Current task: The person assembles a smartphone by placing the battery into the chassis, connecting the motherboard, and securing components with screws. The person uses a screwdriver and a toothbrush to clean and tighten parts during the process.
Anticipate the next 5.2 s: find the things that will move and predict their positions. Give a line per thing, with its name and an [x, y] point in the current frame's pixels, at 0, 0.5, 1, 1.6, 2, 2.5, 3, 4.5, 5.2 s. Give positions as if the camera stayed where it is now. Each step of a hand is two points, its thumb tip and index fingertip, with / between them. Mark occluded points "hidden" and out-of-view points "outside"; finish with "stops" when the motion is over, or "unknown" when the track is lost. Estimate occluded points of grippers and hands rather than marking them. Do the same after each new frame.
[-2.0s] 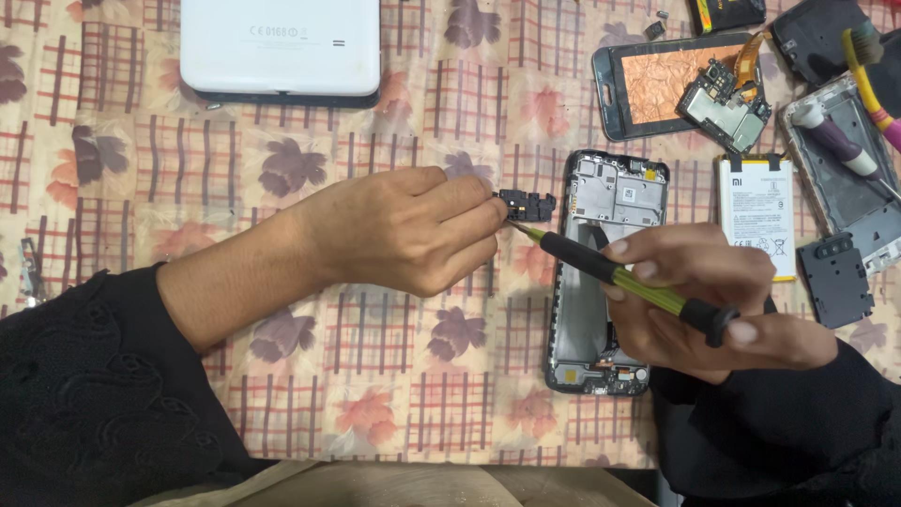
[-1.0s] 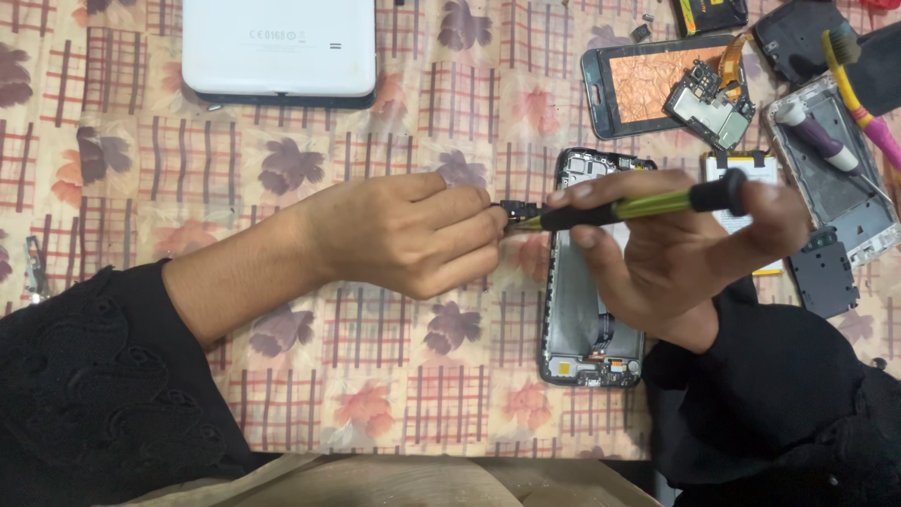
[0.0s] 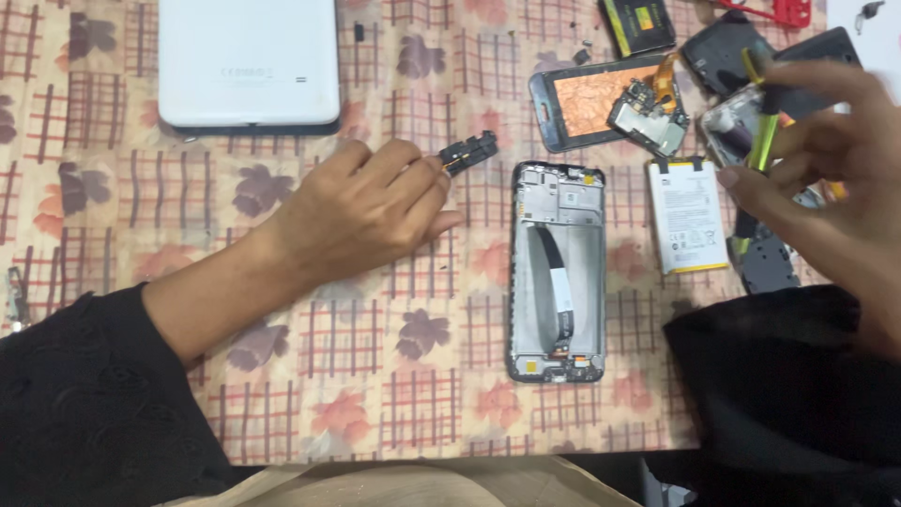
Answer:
green and black screwdriver: [757, 162] [755, 161] [722, 289] stops
yellow and pink toothbrush: [791, 124] [791, 124] [807, 116] [812, 114] [683, 186] [641, 186] [630, 218] [676, 253] [640, 264]
black and white ribbon cable: [560, 287] [560, 287] [497, 301] [477, 345] [479, 347] [482, 350] [481, 350] [471, 354] [471, 365]
left hand: [457, 206]/[419, 174] [537, 375]/[586, 275] [511, 377]/[555, 324] [532, 397]/[549, 355] [534, 391]/[547, 354] [533, 393]/[549, 355] [535, 391]/[551, 355] [541, 389]/[550, 351] [542, 389]/[549, 364]
right hand: [728, 177]/[769, 85] [744, 188]/[722, 131] [770, 156]/[792, 120] [801, 119]/[814, 109] [709, 209]/[666, 190] [665, 224]/[636, 208] [693, 238]/[666, 242] [751, 250]/[687, 244] [719, 283]/[668, 272]

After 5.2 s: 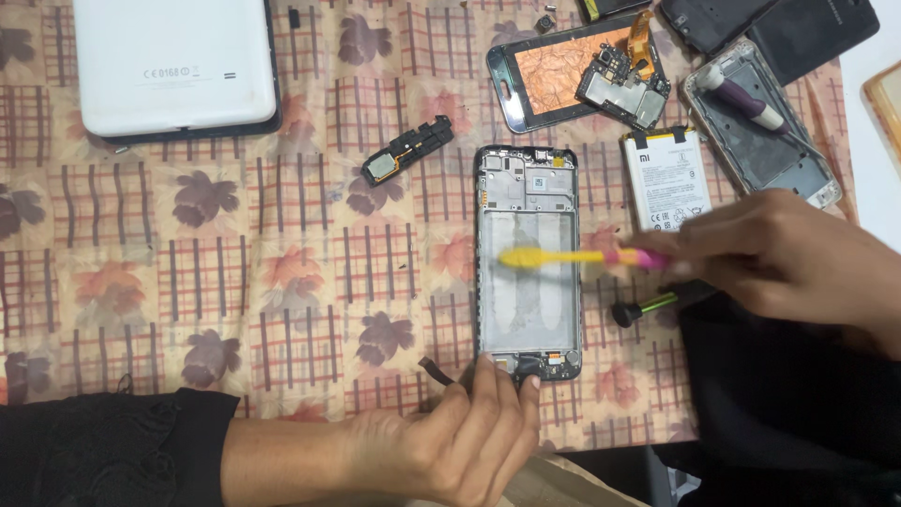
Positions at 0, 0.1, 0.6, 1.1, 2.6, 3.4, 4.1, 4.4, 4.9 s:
yellow and pink toothbrush: [619, 256] [637, 321] [610, 232] [604, 240] [622, 335] [634, 348] [659, 299] [644, 194] [632, 187]
black and white ribbon cable: [438, 373] [437, 371] hidden hidden [508, 295] [502, 284] stops
left hand: [511, 396]/[518, 370] [512, 401]/[518, 369] [498, 384]/[499, 357] [503, 374]/[479, 368] [333, 220]/[356, 205] [442, 364]/[489, 326] [437, 365]/[498, 322] stops
right hand: [714, 269]/[660, 259] [721, 311]/[682, 321] [661, 258]/[623, 217] [646, 259]/[616, 223] [689, 328]/[647, 325] [688, 344]/[660, 347] [738, 279]/[706, 290] [701, 221]/[691, 225] [716, 226]/[698, 236]

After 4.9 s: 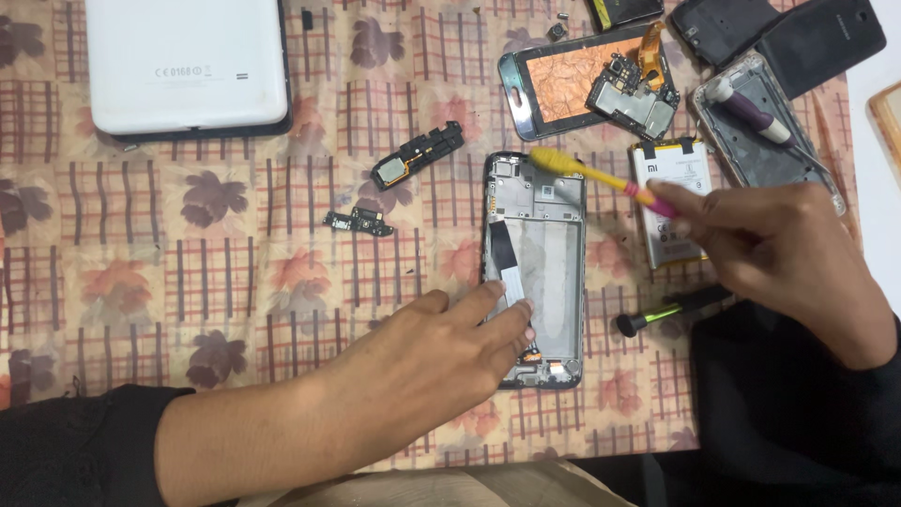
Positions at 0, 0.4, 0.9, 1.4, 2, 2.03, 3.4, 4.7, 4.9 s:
yellow and pink toothbrush: [639, 192] [663, 301] [631, 346] [630, 363] [808, 162] [803, 140] [766, 115] stops
white Mi battery: [673, 200] [673, 200] [673, 200] [673, 200] [673, 200] [673, 200] [673, 197] [529, 300] [530, 296]
black and white ribbon cable: [511, 283] [512, 285] [511, 285] [511, 286] [513, 286] [513, 286] [526, 287] [559, 468] [555, 466]
left hand: [446, 370]/[506, 323] [453, 368]/[504, 328] [451, 375]/[479, 343] [457, 377]/[485, 346] [460, 375]/[488, 342] [460, 375]/[490, 341] [456, 405]/[520, 318] [512, 475]/[519, 414] [512, 478]/[520, 414]
right hand: [721, 233]/[703, 242] [734, 298]/[691, 294] [702, 340]/[678, 343] [698, 362]/[671, 373] [812, 194]/[791, 161] [817, 183]/[803, 146] [666, 276]/[722, 115] [553, 393]/[547, 238] [555, 392]/[546, 236]

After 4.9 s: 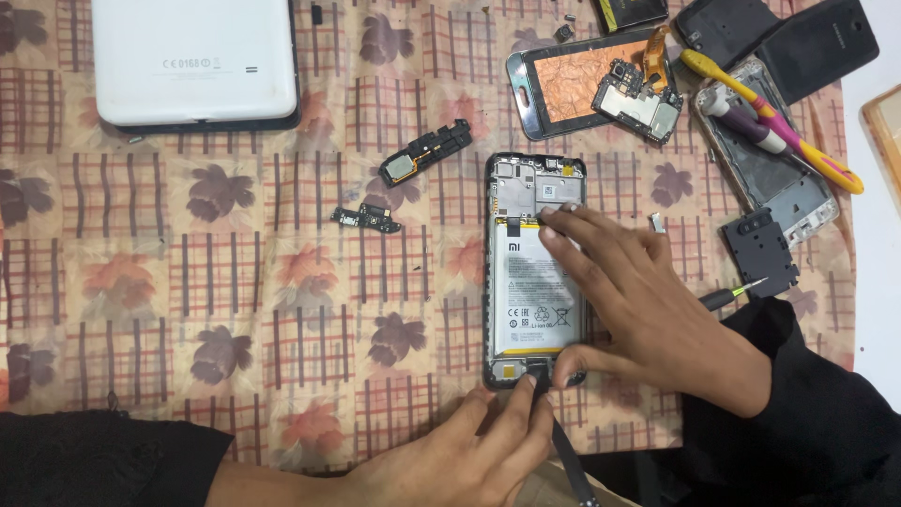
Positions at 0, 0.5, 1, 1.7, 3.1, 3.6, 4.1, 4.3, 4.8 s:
open smartphone chassis: [535, 270] [534, 292] [537, 294] [534, 319] stops
white Mi battery: [539, 290] [538, 311] [532, 331] stops
motherboard with metal shields: [638, 101] [638, 101] [638, 98] [638, 174] [538, 229] [541, 232] [541, 230] [538, 231] [533, 236]
black and white ribbon cable: [567, 456] [525, 446] stops
left hand: [512, 474]/[520, 411] [517, 460]/[522, 403] [517, 449]/[523, 402] [490, 457]/[525, 417] [488, 468]/[485, 413] [493, 472]/[488, 410] [488, 470]/[457, 421] [490, 471]/[452, 424] [486, 463]/[451, 426]
right hand: [556, 389]/[548, 235] [594, 375]/[560, 283] [639, 174]/[657, 98] [642, 206]/[657, 156] [579, 262]/[543, 259] [587, 267]/[581, 249] [577, 271]/[580, 254] [579, 271]/[581, 247] [581, 272]/[564, 238]

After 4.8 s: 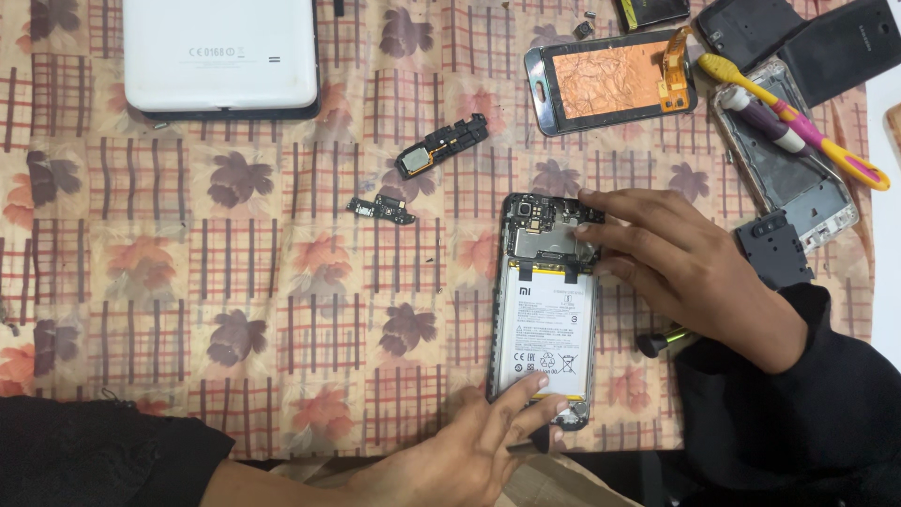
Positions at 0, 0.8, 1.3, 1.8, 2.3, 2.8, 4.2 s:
black and white ribbon cable: [541, 439] [541, 439] [541, 439] [541, 439] [541, 439] [541, 439] [544, 334]
left hand: [495, 456]/[461, 417] [503, 459]/[505, 404] [507, 463]/[507, 403] [509, 468]/[512, 402] [501, 464]/[514, 410] [498, 472]/[514, 413] [516, 365]/[562, 284]
right hand: [600, 269]/[584, 233] [602, 285]/[568, 252] [599, 277]/[582, 240] [623, 272]/[598, 265] [606, 273]/[588, 264] [627, 260]/[581, 261] [619, 296]/[575, 287]

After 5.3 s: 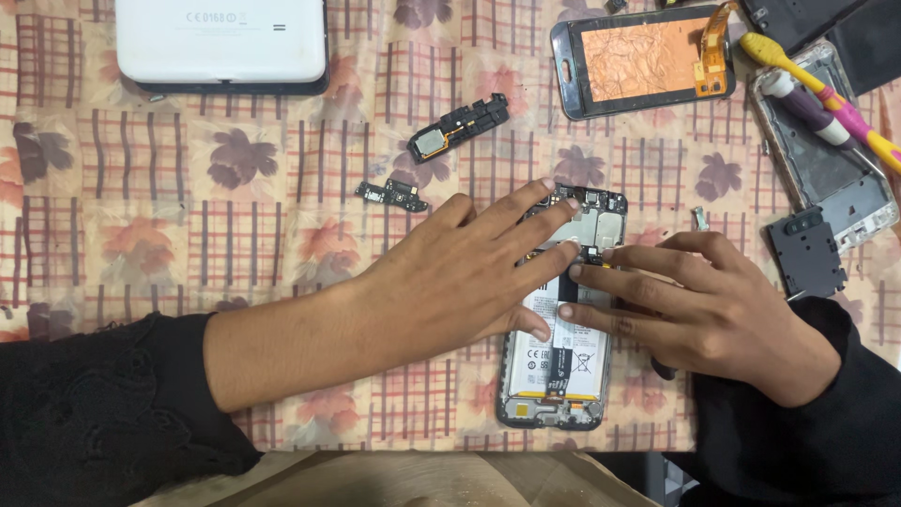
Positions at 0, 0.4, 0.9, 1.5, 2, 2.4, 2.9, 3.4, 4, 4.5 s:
left hand: [536, 336]/[556, 240] [539, 324]/[562, 245] [544, 322]/[565, 245] [535, 314]/[553, 245] [536, 322]/[557, 247] [535, 324]/[558, 244] [532, 327]/[551, 243] [527, 324]/[546, 244] [545, 321]/[558, 248] [550, 321]/[546, 246]
right hand: [618, 316]/[572, 315] [623, 319]/[572, 316] [625, 324]/[573, 322] [630, 321]/[569, 315] [618, 319]/[577, 314] [636, 318]/[574, 309] [630, 322]/[571, 308] [635, 330]/[569, 310] [626, 338]/[575, 313] [630, 331]/[572, 310]

